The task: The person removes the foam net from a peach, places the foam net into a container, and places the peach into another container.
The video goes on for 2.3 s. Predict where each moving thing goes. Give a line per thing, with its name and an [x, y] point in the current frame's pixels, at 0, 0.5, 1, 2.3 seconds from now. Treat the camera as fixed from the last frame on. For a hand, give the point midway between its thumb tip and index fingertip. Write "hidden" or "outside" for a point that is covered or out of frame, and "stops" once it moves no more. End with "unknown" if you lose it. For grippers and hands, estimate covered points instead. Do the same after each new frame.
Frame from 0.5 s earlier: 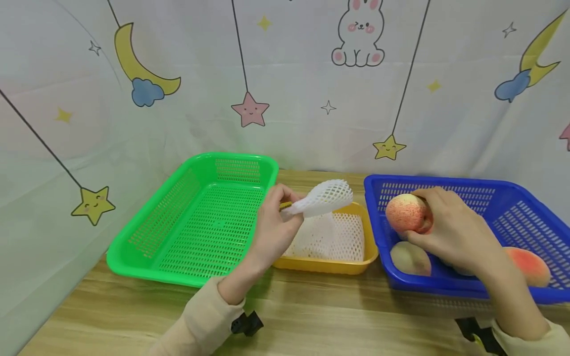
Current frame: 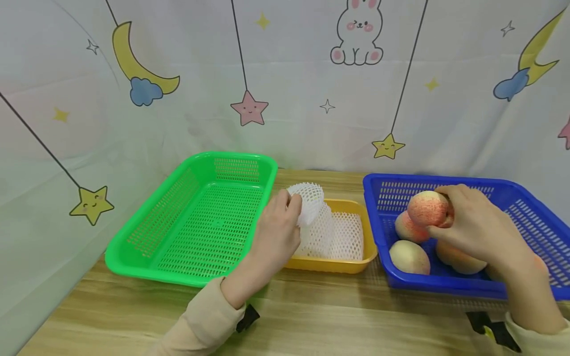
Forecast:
white foam net: [307, 201] [297, 202] [291, 208] [286, 221]
red and yellow peach: [427, 209] [446, 203] [458, 208] hidden
right hand: [422, 210] [441, 206] [455, 210] unknown

